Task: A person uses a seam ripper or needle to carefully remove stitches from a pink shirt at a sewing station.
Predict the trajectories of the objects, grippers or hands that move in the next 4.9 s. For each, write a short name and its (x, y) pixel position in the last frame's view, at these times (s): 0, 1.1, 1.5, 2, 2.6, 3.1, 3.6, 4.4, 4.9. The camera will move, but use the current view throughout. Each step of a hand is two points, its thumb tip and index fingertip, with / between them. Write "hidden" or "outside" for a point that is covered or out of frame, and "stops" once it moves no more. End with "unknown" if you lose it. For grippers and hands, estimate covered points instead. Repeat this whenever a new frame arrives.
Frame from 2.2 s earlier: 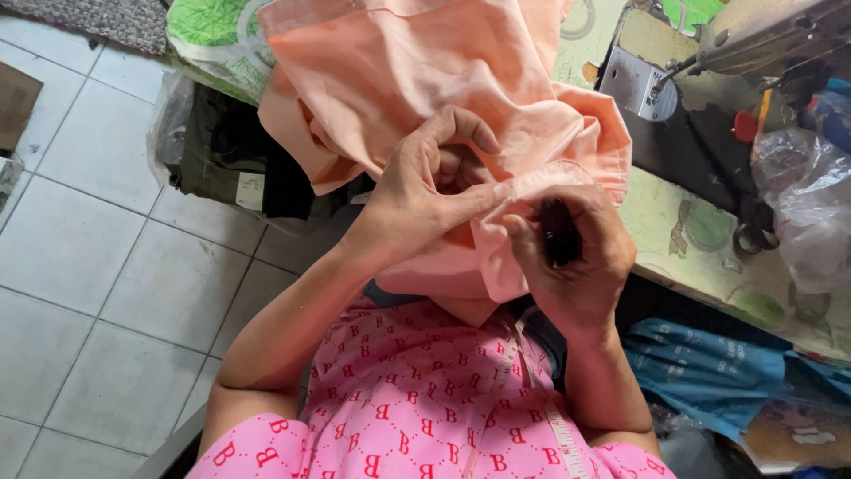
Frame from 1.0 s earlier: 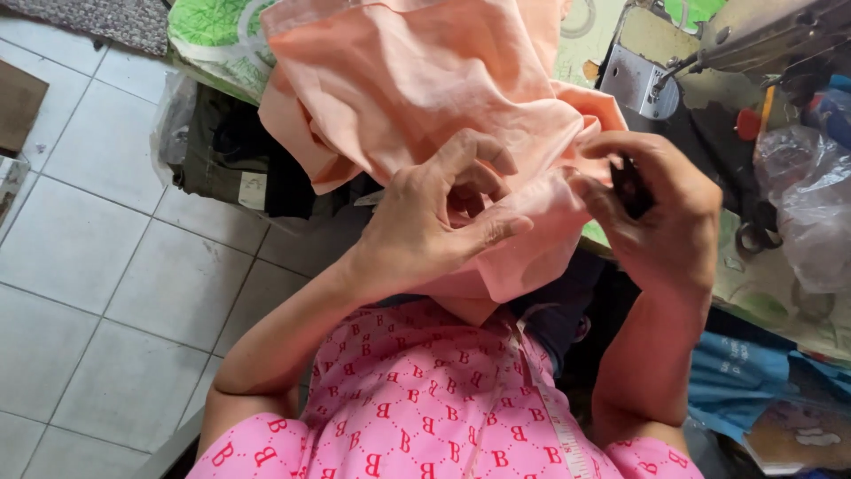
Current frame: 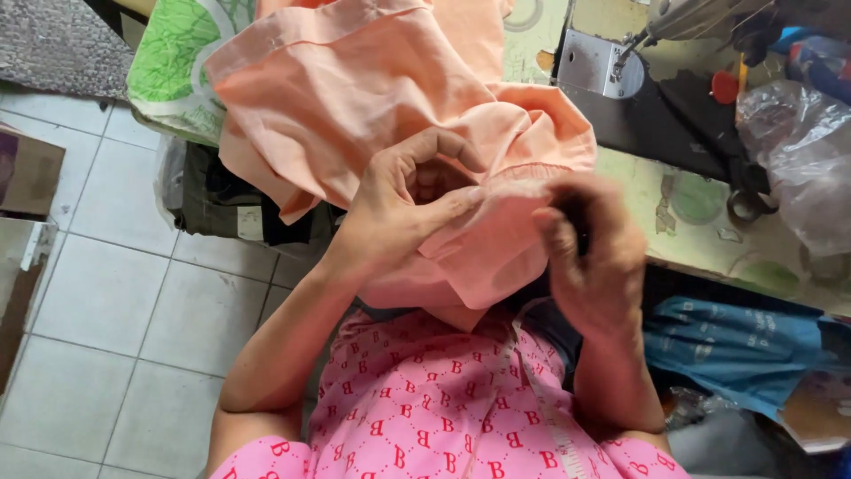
small black thread snips: (576, 226) (532, 225) (532, 225) (533, 226) (531, 227) (532, 236) (527, 236) stops
right hand: (547, 212)/(554, 193) (508, 212)/(511, 203) (507, 211)/(508, 200) (509, 214)/(510, 206) (506, 222)/(508, 211) (509, 221)/(508, 218) (503, 224)/(502, 213) stops

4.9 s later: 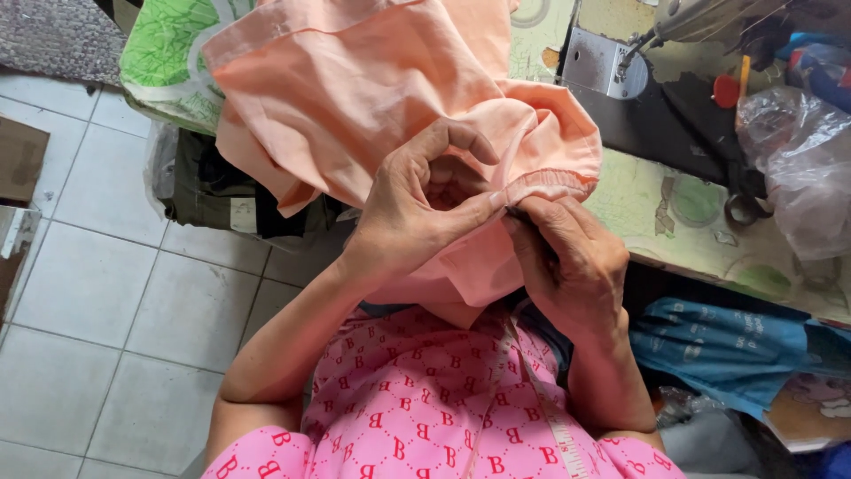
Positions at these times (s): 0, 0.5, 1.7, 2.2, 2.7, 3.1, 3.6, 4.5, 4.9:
peach-pink shirt: (406, 106) (406, 108) (408, 112) (408, 113) (418, 105) (432, 106) stops
small black thread snips: (532, 230) (532, 231) (682, 192) (622, 209) (600, 194) (571, 227) (563, 220) stops
left hand: (508, 197)/(490, 167) (505, 198)/(490, 169) (482, 210)/(484, 200) (554, 173)/(563, 132) (528, 194)/(525, 179) (542, 191)/(534, 161) (529, 191)/(524, 155) stops
right hand: (514, 216)/(514, 208) (516, 218)/(511, 209) (655, 156)/(664, 190) (579, 201)/(583, 179) (573, 177)/(579, 176) (549, 220)/(551, 209) (542, 209)/(544, 195) (533, 214)/(534, 198) (540, 215)/(541, 202)

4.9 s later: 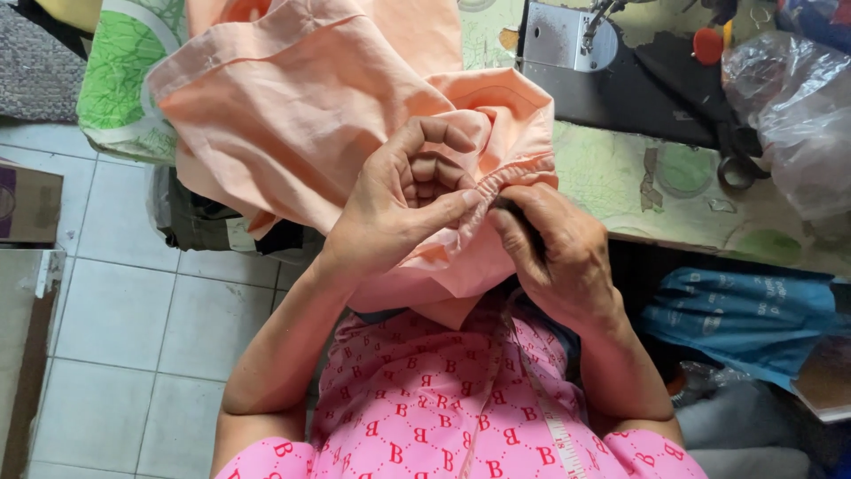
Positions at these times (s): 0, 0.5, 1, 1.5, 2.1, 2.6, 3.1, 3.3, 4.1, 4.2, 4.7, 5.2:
peach-pink shirt: (356, 117) (351, 116) (349, 117) (351, 118) (350, 79) (366, 98) (356, 113) (356, 114) (356, 115) (356, 116) (353, 119) (347, 123)
small black thread snips: (521, 224) (512, 224) (509, 220) (513, 228) (546, 222) (549, 216) (527, 236) (523, 235) (511, 224) (510, 221) (561, 282) (519, 242)
left hand: (480, 196)/(468, 153) (482, 198)/(464, 152) (482, 194)/(462, 151) (488, 192)/(467, 150) (500, 238)/(491, 161) (488, 219)/(494, 198) (492, 211)/(496, 188) (492, 208)/(494, 187) (486, 216)/(494, 197) (483, 216)/(493, 199) (474, 206)/(484, 190) (476, 218)/(482, 194)
right hand: (496, 214)/(497, 200) (493, 218)/(497, 204) (497, 216)/(499, 200) (493, 219)/(489, 210) (526, 210)/(517, 202) (526, 208)/(526, 192) (501, 228)/(499, 215) (504, 221)/(498, 215) (499, 223)/(496, 218) (495, 217)/(493, 215) (521, 250)/(515, 251) (491, 224)/(502, 220)

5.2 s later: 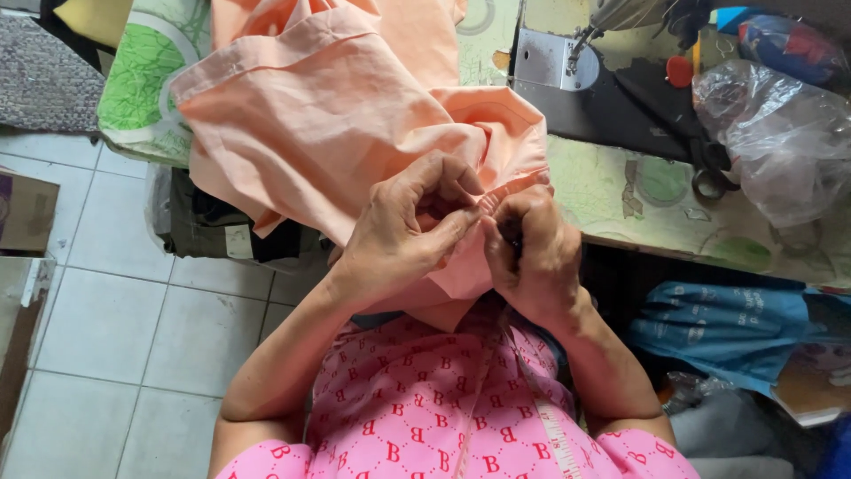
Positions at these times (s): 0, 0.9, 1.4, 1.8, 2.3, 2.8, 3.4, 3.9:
peach-pink shirt: (359, 126) (378, 128) (338, 103) (280, 71) (365, 60) (369, 115) (371, 126) (384, 135)
small black thread snips: (512, 237) (535, 212) (449, 187) (344, 185) (439, 152) (537, 119) (488, 177) (477, 166)
left hand: (473, 215)/(479, 192) (312, 63)/(326, 22) outside outside (241, 203)/(193, 171) (329, 259)/(320, 244) (351, 228)/(364, 233) (366, 234)/(384, 234)
right hand: (486, 220)/(496, 218) (486, 215)/(490, 203) (393, 203)/(396, 180) (316, 185)/(319, 185) outside (523, 93)/(509, 84) (452, 157)/(441, 168) (440, 153)/(437, 148)

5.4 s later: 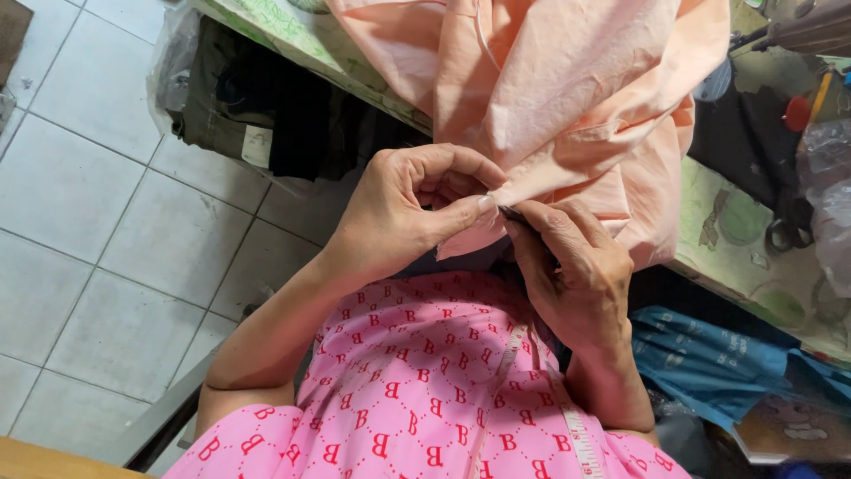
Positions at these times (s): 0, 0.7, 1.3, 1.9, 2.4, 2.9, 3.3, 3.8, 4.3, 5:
peach-pink shirt: (552, 100) (552, 102) (554, 99) (569, 98) stops
small black thread snips: (521, 224) (539, 235) (571, 226) (560, 241) (565, 235) (565, 233) (559, 231) (572, 229) (572, 233) (603, 242)
left hand: (498, 208)/(503, 187) (513, 213)/(513, 199) (519, 218)/(528, 199) (537, 216)/(545, 194) (543, 205)/(548, 191) (542, 205)/(551, 190) (541, 203)/(552, 193) (552, 206)/(561, 191) (557, 205)/(563, 188) (546, 205)/(558, 186)
right hand: (516, 221)/(511, 207) (513, 225)/(521, 214) (546, 208)/(552, 202) (544, 233)/(546, 220) (551, 226)/(550, 219) (553, 225)/(553, 218) (546, 223)/(548, 208) (558, 218)/(561, 208) (560, 222)/(556, 213) (549, 227)/(581, 219)

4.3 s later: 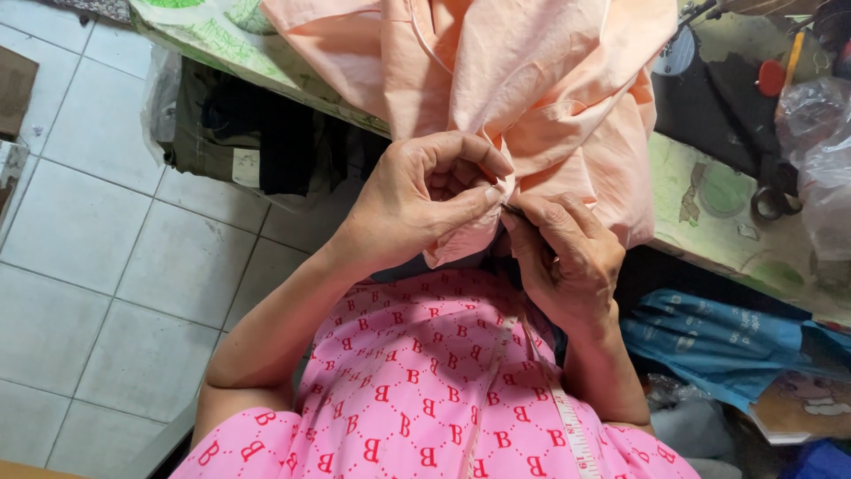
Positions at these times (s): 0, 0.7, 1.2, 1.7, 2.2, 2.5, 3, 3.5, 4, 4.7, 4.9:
peach-pink shirt: (505, 90) (505, 91) (502, 90) (500, 81) (507, 81) (504, 81) (501, 71) (498, 78) stops
small black thread snips: (525, 221) (555, 226) (516, 225) (551, 199) (509, 223) (639, 175) (577, 134) (594, 120) (553, 168) (511, 197) (511, 193)
left hand: (503, 195)/(507, 176) (493, 195)/(502, 175) (478, 206)/(488, 192) (506, 216)/(485, 199) (464, 217)/(477, 213) (419, 189)/(439, 182) (500, 176)/(516, 119) (495, 155)/(497, 150) (476, 156)/(477, 141) (475, 158)/(463, 134) (480, 158)/(462, 136)
right hand: (513, 211)/(506, 203) (501, 217)/(531, 206) (493, 215)/(511, 210) (520, 184)/(534, 192) (513, 211)/(510, 207) (608, 155)/(625, 150) (543, 121)/(548, 112) (560, 109)/(563, 98) (510, 148)/(516, 147) (489, 193)/(491, 181) (489, 186)/(497, 171)

